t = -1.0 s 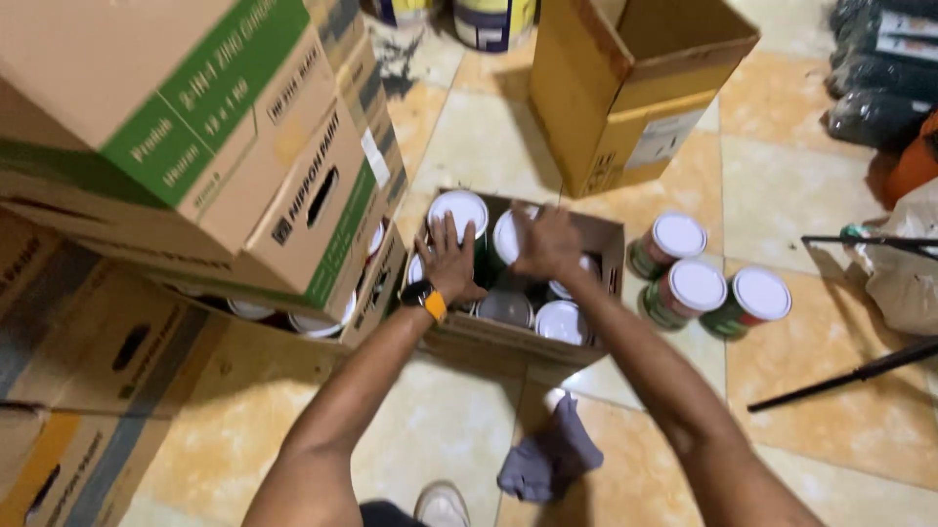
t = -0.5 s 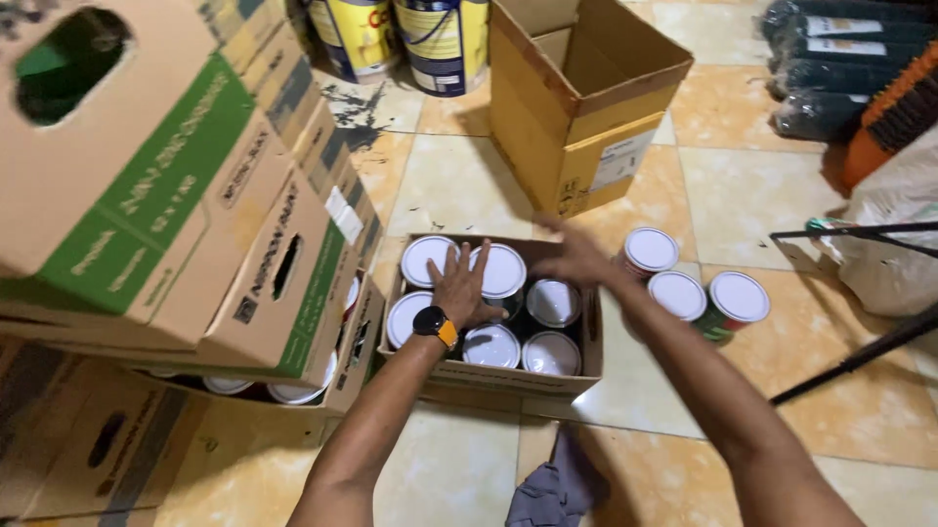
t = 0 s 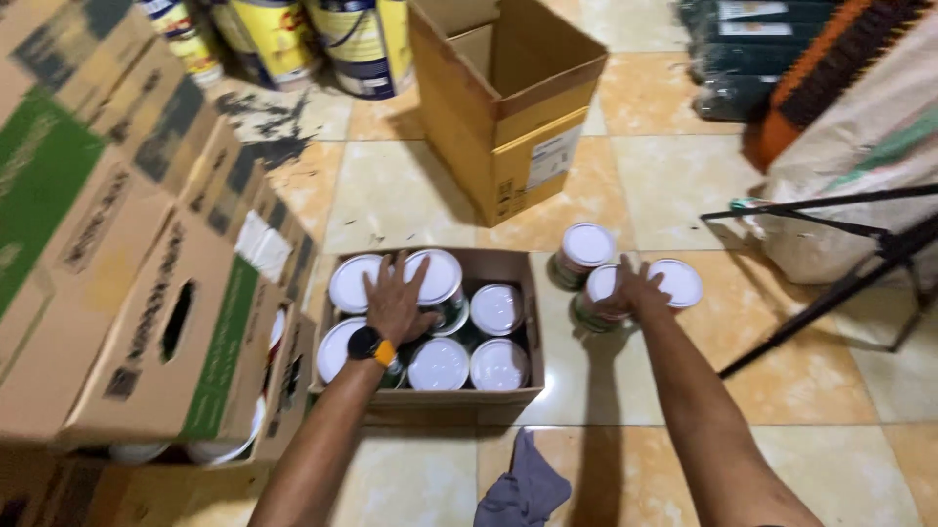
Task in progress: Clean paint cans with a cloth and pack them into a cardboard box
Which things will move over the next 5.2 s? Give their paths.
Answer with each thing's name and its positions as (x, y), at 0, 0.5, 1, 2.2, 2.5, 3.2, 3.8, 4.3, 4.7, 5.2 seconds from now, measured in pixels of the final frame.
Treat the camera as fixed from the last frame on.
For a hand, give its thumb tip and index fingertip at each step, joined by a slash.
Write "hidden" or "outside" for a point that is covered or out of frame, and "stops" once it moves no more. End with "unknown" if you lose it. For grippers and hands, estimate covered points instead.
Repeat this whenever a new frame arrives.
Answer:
green and red paint can with white lid: (602, 297) (577, 323) (585, 328) (419, 347) (422, 345) (425, 335) stops
green and red paint can with white lid: (670, 288) (670, 288) (670, 288) (670, 288) (670, 288) (641, 276) (625, 277) (497, 266) (472, 283) (478, 299)
left hand: (434, 319)/(426, 256) (416, 327)/(401, 255) (407, 325)/(386, 259) (409, 273)/(413, 267) (406, 272)/(413, 269) (465, 320)/(441, 262) (466, 321)/(443, 260) (462, 328)/(448, 270) (464, 327)/(444, 269) (467, 325)/(448, 262)
right hand: (592, 311)/(624, 258) (562, 328)/(587, 302) (570, 329)/(582, 294) (429, 379)/(404, 301) (424, 374)/(415, 290) (630, 289)/(661, 242) (625, 276)/(638, 241) (513, 285)/(507, 196) (476, 292)/(471, 218) (484, 316)/(473, 244)

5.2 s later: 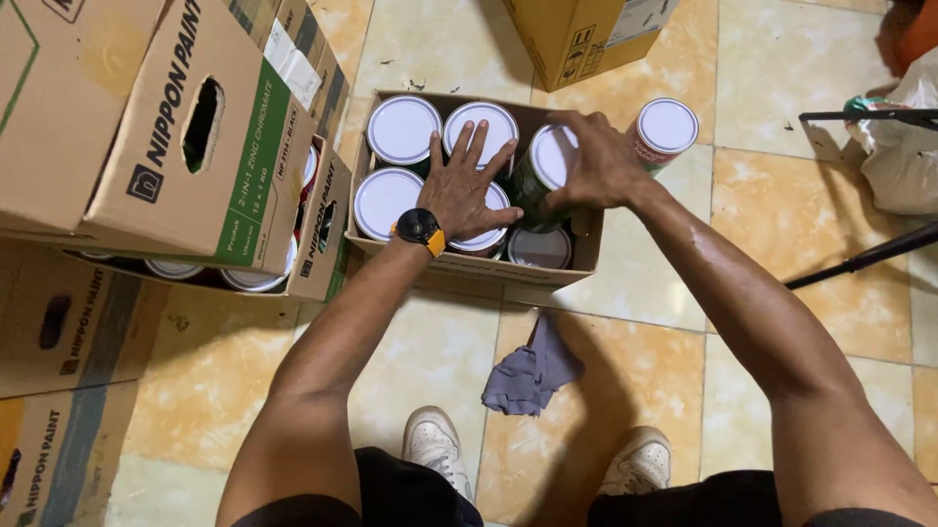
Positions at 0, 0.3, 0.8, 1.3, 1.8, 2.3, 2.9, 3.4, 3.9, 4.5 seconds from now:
green and red paint can with white lid: (550, 176) (547, 188) (597, 132) (567, 137) (556, 163) (547, 142) stops
green and red paint can with white lid: (658, 136) (658, 136) (658, 136) (658, 136) (658, 136) (647, 125) (645, 140) (575, 169) (550, 201) (535, 228)
left hand: (521, 212)/(511, 137) (515, 212)/(512, 139) (520, 209)/(522, 144) (640, 255)/(611, 239) (602, 278)/(603, 229) (603, 275)/(586, 188) (588, 266)/(604, 200) (581, 267)/(615, 226) (590, 336)/(602, 298) (471, 288)/(432, 277)
right hand: (544, 204)/(546, 117) (554, 221)/(536, 139) (600, 171)/(620, 55) (575, 168)/(588, 62) (545, 189)/(558, 116) (641, 137)/(688, 92) (633, 146)/(676, 121) (590, 169)/(595, 98) (536, 204)/(571, 131) (529, 256)/(542, 181)

